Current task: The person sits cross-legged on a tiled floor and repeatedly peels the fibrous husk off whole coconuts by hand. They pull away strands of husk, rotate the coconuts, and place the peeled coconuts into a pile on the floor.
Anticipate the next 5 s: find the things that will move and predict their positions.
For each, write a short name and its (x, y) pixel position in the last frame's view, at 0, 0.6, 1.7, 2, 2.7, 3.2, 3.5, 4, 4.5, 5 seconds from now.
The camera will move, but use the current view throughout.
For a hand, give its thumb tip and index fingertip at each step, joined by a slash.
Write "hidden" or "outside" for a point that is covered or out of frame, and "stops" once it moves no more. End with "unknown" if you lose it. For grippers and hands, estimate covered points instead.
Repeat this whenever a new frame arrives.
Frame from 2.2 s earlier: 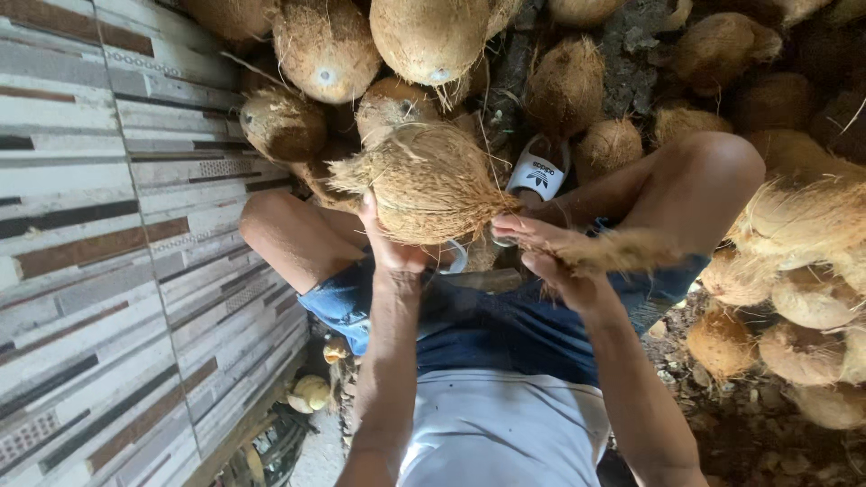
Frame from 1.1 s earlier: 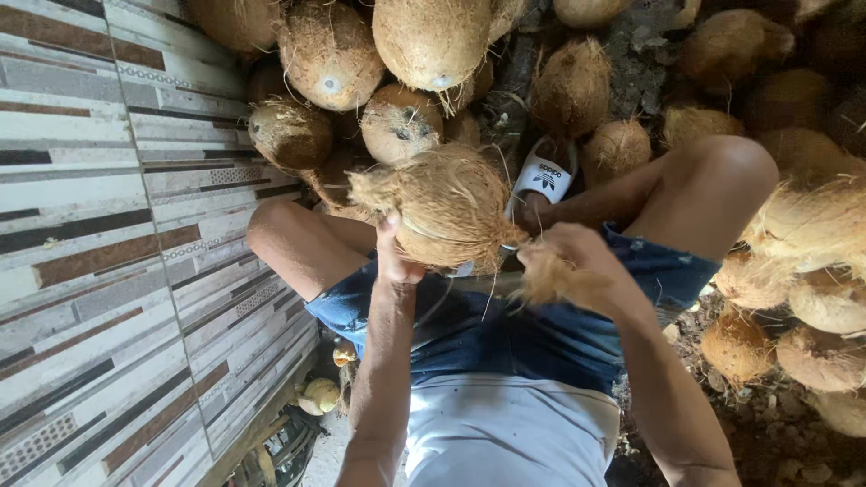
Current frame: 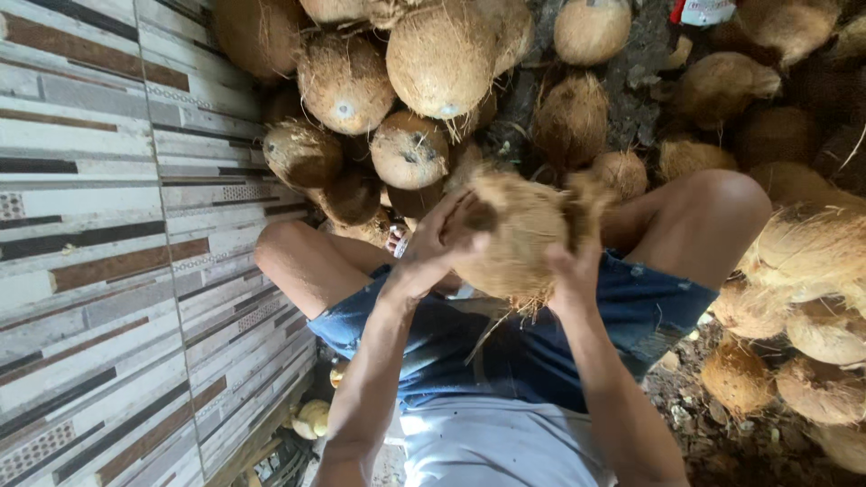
light brown fibrous coconut: (514, 238) (501, 240) (515, 270) (518, 276) (506, 258) (493, 255) (480, 256) (463, 248) (468, 249) (454, 223)
long bundle of husk fibers: (585, 210) (594, 224) (624, 215) (586, 262) (584, 219) (655, 187) (608, 206) (611, 180) (649, 205) (662, 230)
left hand: (485, 255)/(470, 195) (448, 234)/(468, 198) (487, 255)/(515, 225) (490, 253)/(526, 226) (470, 236)/(491, 227) (435, 233)/(474, 220) (421, 242)/(458, 224) (422, 254)/(460, 228) (405, 259)/(440, 237) (374, 218)/(416, 197)
right hand: (540, 265)/(582, 189) (586, 224)/(596, 192) (604, 217)/(604, 213) (528, 284)/(549, 257) (519, 251)/(552, 208) (646, 177)/(628, 173) (524, 253)/(529, 198) (618, 190)/(589, 228) (610, 202)/(574, 249) (609, 211)/(571, 243)

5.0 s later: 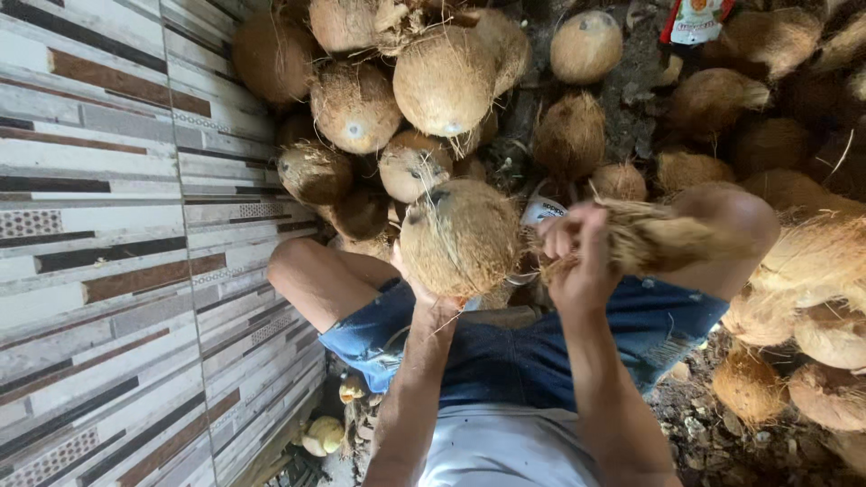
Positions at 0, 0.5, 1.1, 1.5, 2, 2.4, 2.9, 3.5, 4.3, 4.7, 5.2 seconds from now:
light brown fibrous coconut: (460, 238) (450, 250) (442, 240) (459, 236) (466, 267) (468, 252) (455, 257) (452, 271) (458, 254) stops
long bundle of husk fibers: (656, 237) (541, 242) (576, 290) (620, 223) (605, 239) (647, 204) (526, 218) (521, 236) (614, 229) (601, 218) (505, 256)
left hand: (385, 235)/(424, 214) (379, 230)/(421, 208) (391, 230)/(448, 202) (378, 242)/(440, 214) (410, 251)/(451, 234) (403, 255)/(441, 230) (383, 259)/(430, 235) (395, 252)/(431, 232) (405, 240)/(436, 223) (404, 235)/(436, 217) (400, 233)/(428, 222)
right hand: (606, 221)/(572, 252) (517, 272)/(511, 260) (511, 283)/(507, 260) (551, 227)/(547, 256) (504, 266)/(516, 287) (568, 213)/(575, 249) (493, 245)/(510, 196) (493, 283)/(519, 265) (576, 256)/(555, 297) (556, 231)/(558, 210) (486, 289)/(510, 282)

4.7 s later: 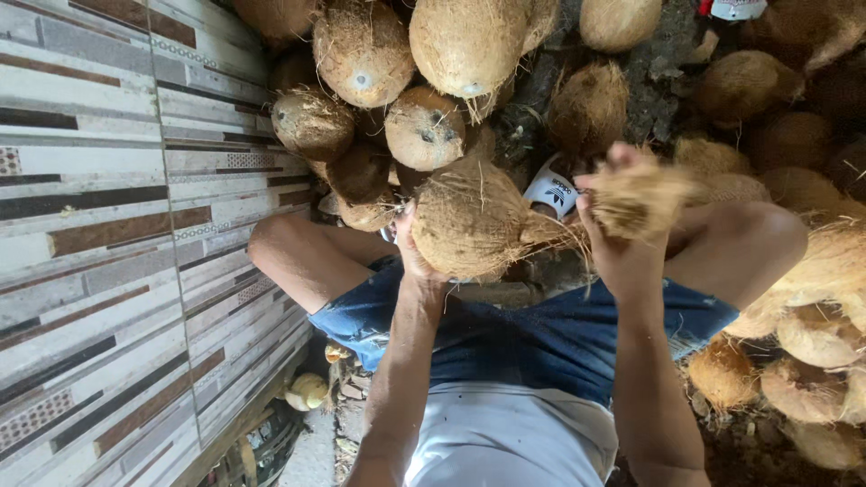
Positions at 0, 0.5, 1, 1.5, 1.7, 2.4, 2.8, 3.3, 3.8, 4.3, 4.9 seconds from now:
light brown fibrous coconut: (468, 219) (465, 218) (465, 217) (454, 217) (452, 217) (490, 207) (462, 210) (419, 235) (453, 221) (374, 171) (275, 57)
long bundle of husk fibers: (639, 200) (524, 232) (645, 181) (509, 243) (568, 231) (664, 192) (688, 170) (845, 130) (526, 158) (531, 87) (490, 63)
left hand: (414, 198)/(448, 180) (408, 195)/(438, 184) (404, 200)/(437, 183) (394, 193)/(426, 175) (380, 203)/(427, 189) (422, 219)/(479, 188) (416, 218)/(470, 184) (371, 239)/(407, 191) (404, 214)/(418, 181) (339, 185)/(329, 156) (259, 34)/(208, 30)
right hand: (587, 210)/(590, 186) (499, 265)/(525, 259) (571, 203)/(573, 235) (489, 298)/(489, 242) (505, 263)/(513, 255) (667, 218)/(664, 216) (605, 200)/(602, 189) (859, 104)/(816, 162) (526, 179)/(524, 200) (497, 122)/(507, 122) (454, 50)/(467, 63)

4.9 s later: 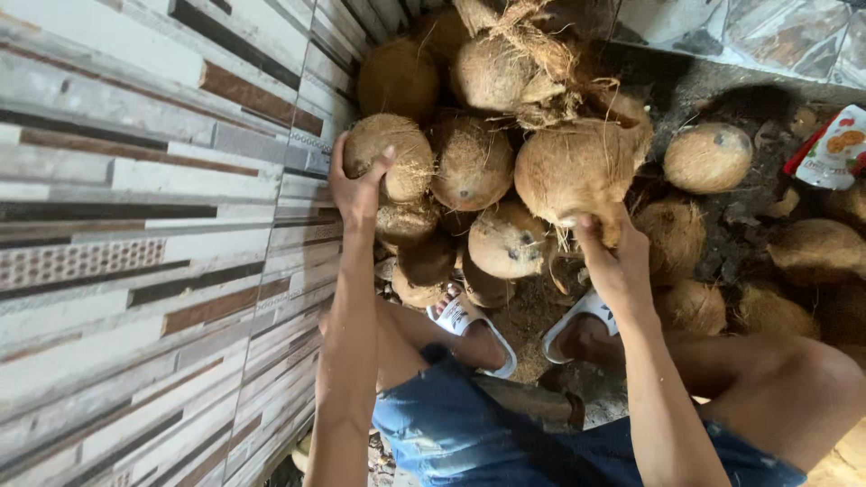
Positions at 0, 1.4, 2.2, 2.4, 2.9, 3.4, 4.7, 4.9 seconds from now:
light brown fibrous coconut: (388, 158) (370, 145) (388, 146) stops
long bundle of husk fibers: (595, 210) (511, 65) stops
left hand: (390, 151)/(341, 134) (355, 152)/(343, 132) (341, 208)/(332, 195) (404, 291)/(419, 304) (572, 298)/(569, 292) (768, 212)/(762, 193) (766, 237)/(804, 193) (745, 231)/(779, 193)
right hand: (582, 215)/(586, 220) (363, 136)/(351, 121) (563, 252)/(579, 207) (848, 362)/outside (781, 356)/(780, 333) (863, 273)/(865, 253) (825, 244)/outside (830, 244)/outside

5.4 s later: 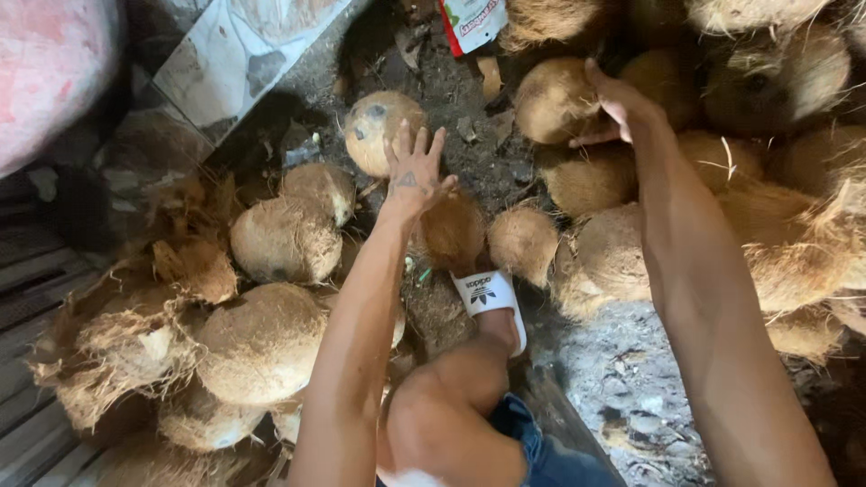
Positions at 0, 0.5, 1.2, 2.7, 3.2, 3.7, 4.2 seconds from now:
brown coconut with husk tuft: (558, 101) (551, 117) (385, 486) outside outside outside outside
left hand: (458, 183)/(443, 132) (469, 179)/(444, 134) outside/(326, 385) outside outside outside outside
right hand: (585, 61)/(576, 87) (550, 116)/(578, 80) outside outside outside outside outside

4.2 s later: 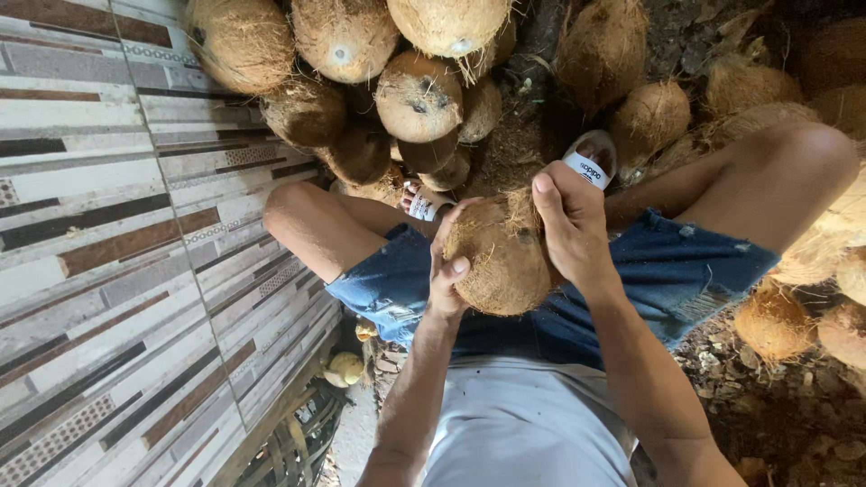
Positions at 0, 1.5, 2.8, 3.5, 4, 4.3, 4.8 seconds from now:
brown coconut with husk tuft: (498, 254) (493, 238) (499, 227) (528, 225) (508, 226) (497, 226) (497, 229)
small strip of husk: hidden hidden hidden (622, 214) (643, 210) (567, 223) (622, 198)
left hand: (469, 271)/(475, 202) (484, 275)/(471, 186) (485, 254)/(465, 185) (515, 266)/(485, 176) (487, 254)/(474, 175) (468, 255)/(460, 172) (468, 244)/(467, 186)
right hand: (546, 179)/(541, 215) (583, 183)/(554, 212) (578, 164)/(556, 199) (686, 166)/(644, 213) (660, 171)/(601, 233) (679, 160)/(632, 222) (582, 194)/(554, 227)

